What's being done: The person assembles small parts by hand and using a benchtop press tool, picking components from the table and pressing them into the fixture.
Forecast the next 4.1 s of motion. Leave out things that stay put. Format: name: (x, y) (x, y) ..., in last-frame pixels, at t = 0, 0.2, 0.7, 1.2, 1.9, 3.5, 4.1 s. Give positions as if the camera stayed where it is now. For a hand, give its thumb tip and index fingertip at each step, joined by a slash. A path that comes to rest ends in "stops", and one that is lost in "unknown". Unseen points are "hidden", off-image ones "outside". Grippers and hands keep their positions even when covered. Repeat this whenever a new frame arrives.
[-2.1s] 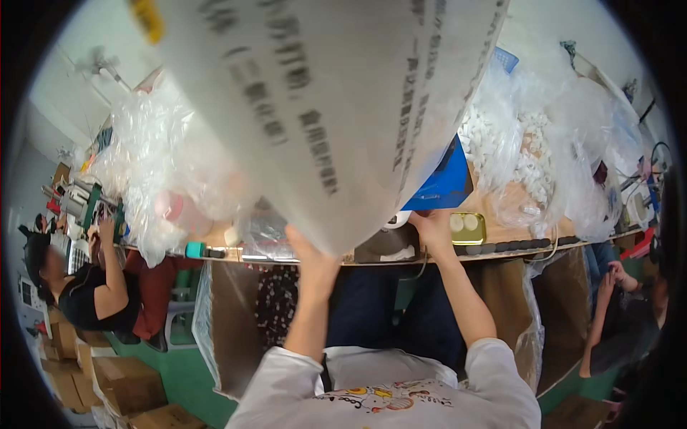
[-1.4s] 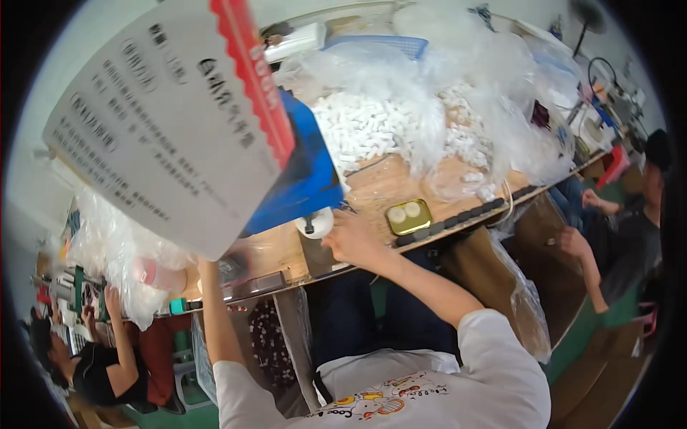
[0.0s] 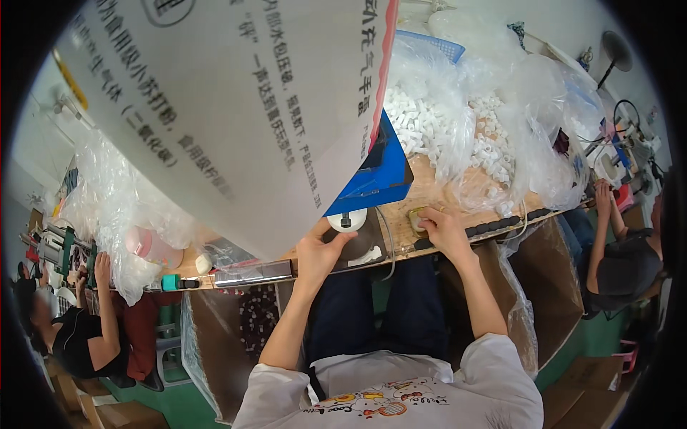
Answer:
small white plastic insert: (421, 223) (421, 222) (425, 217) (430, 213) hidden hidden hidden
left hand: (351, 231)/(342, 215) (358, 234)/(349, 217) (337, 217)/(335, 211) (353, 236)/(346, 225) (346, 232)/(340, 222) (322, 236)/(308, 227) (277, 227)/(279, 214)
right hand: (424, 224)/(422, 218) (425, 224)/(423, 217) (425, 225)/(423, 217) (432, 217)/(434, 207) (408, 151)/(403, 142) (365, 226)/(368, 221) (443, 188)/(444, 181)

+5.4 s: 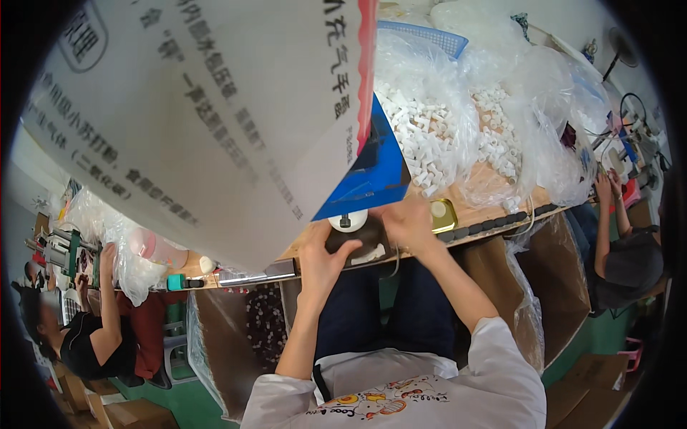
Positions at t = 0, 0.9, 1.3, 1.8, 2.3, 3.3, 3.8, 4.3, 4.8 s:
left hand: (351, 238)/(340, 221) (281, 280)/(268, 264) (269, 220)/(264, 212) (349, 232)/(339, 215) (361, 229)/(344, 223) (356, 238)/(339, 221) (234, 237)/(223, 226) (228, 199)/(224, 191) (355, 232)/(352, 221)
right hand: (380, 208)/(372, 199) (361, 218)/(356, 208) (352, 237)/(346, 228) (502, 198)/(501, 196) (430, 217)/(429, 209) (419, 173)/(424, 172) (387, 195)/(382, 183) (354, 231)/(350, 225) (493, 138)/(497, 130)

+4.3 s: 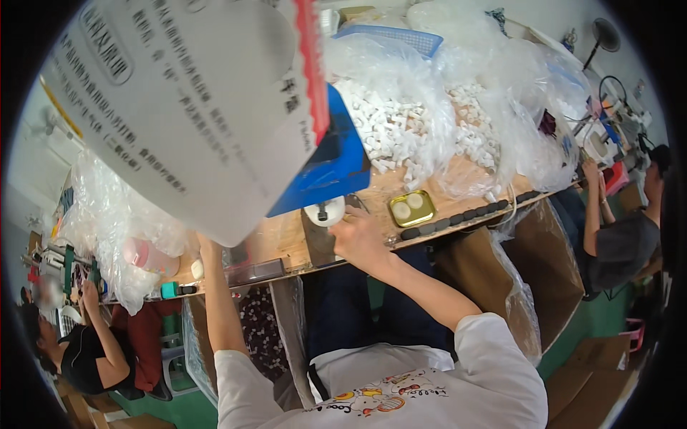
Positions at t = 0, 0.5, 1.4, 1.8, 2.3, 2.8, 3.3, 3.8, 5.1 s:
left hand: (218, 210)/(213, 203) (339, 233)/(335, 222) (338, 232)/(327, 223) (338, 231)/(328, 225) (335, 231)/(326, 223) (340, 232)/(329, 229) (339, 231)/(332, 223) (332, 241)/(315, 222) (253, 222)/(243, 209)
right hand: (337, 231)/(332, 226) (469, 132)/(472, 125) (484, 168)/(481, 156) (472, 176)/(473, 166) (523, 245)/(529, 231) (444, 195)/(447, 189) (349, 222)/(342, 211) (383, 172)/(380, 163) (379, 206)/(378, 194)

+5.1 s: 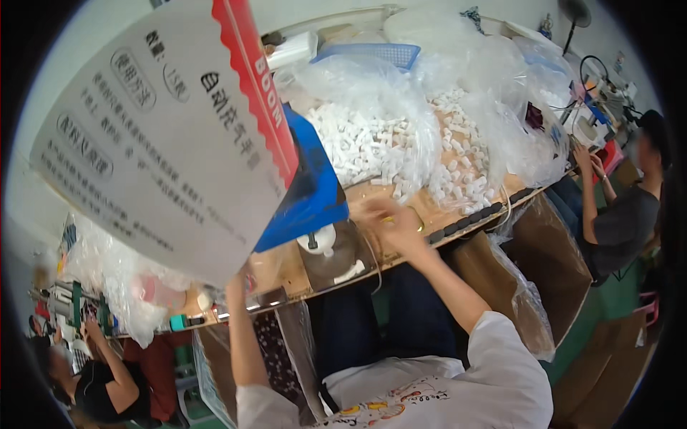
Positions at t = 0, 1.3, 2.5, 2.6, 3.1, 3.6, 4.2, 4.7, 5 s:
small white plastic insert: hidden hidden hidden hidden hidden hidden (453, 182) (452, 185) (384, 233)
small maroon tube: hidden hidden hidden hidden hidden hidden (282, 259) (296, 277) hidden
left hand: (247, 251)/(237, 239) (330, 254)/(320, 246) (322, 262)/(312, 252) (302, 276)/(291, 268) (251, 218)/(247, 207) (270, 227)/(267, 220) (291, 252)/(285, 254) (306, 279)/(288, 262) (319, 257)/(306, 241)
right hand: (369, 225)/(367, 212) (378, 227)/(374, 223) (393, 194)/(388, 185) (371, 211)/(368, 202) (328, 255)/(325, 246) (395, 187)/(396, 181) (452, 180)/(454, 172) (445, 190)/(444, 183) (394, 228)/(389, 228)

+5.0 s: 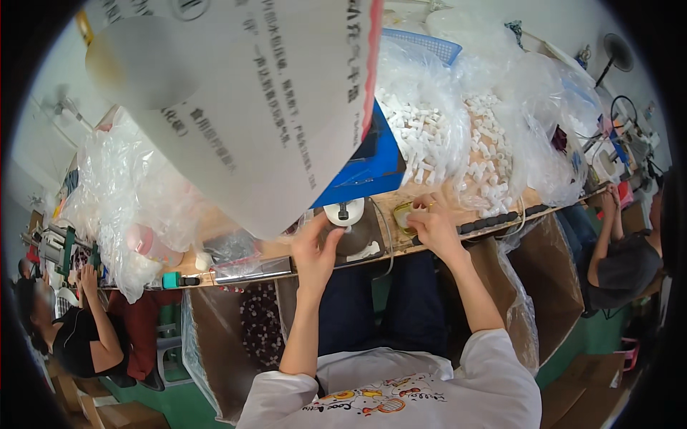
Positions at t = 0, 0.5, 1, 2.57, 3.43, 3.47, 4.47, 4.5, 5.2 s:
left hand: (340, 231)/(330, 213) (349, 234)/(346, 219) (355, 226)/(350, 215) (269, 233)/(268, 219) (270, 235)/(266, 222) (270, 236)/(266, 223) (348, 229)/(342, 214) (348, 229)/(342, 215) (348, 233)/(344, 221)
right hand: (416, 217)/(413, 216) (361, 224)/(360, 213) (419, 173)/(421, 172) (362, 193)/(368, 200) (499, 321)/(510, 304) (496, 301)/(504, 285) (417, 213)/(416, 206) (414, 212)/(413, 204) (361, 235)/(346, 222)

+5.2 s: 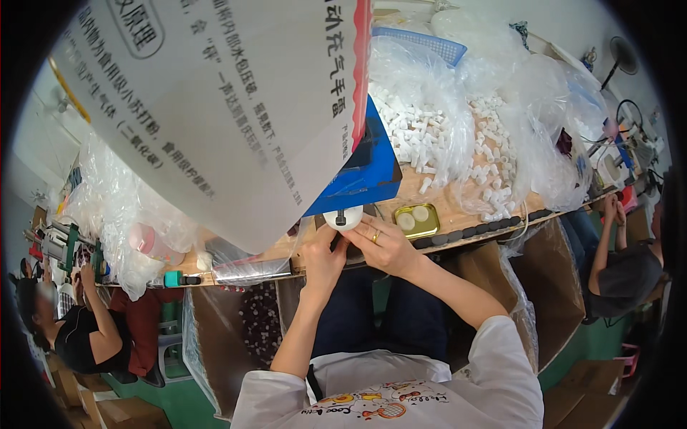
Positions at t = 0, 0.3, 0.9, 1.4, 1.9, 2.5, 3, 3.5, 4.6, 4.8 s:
left hand: (348, 235)/(343, 223) (352, 232)/(344, 220) (349, 237)/(340, 217) (292, 240)/(285, 230) (251, 258)/(242, 242) (310, 211)/(305, 198) (349, 238)/(345, 225) (354, 233)/(342, 215) (357, 234)/(341, 221) (363, 247)/(345, 224)
right hand: (361, 238)/(344, 225) (410, 204)/(397, 184) (412, 197)/(409, 184) (363, 218)/(362, 205) (348, 229)/(347, 225) (386, 202)/(385, 190) (489, 169)/(484, 163) (419, 221)/(417, 216) (367, 170)/(368, 168) (384, 169)/(382, 161)

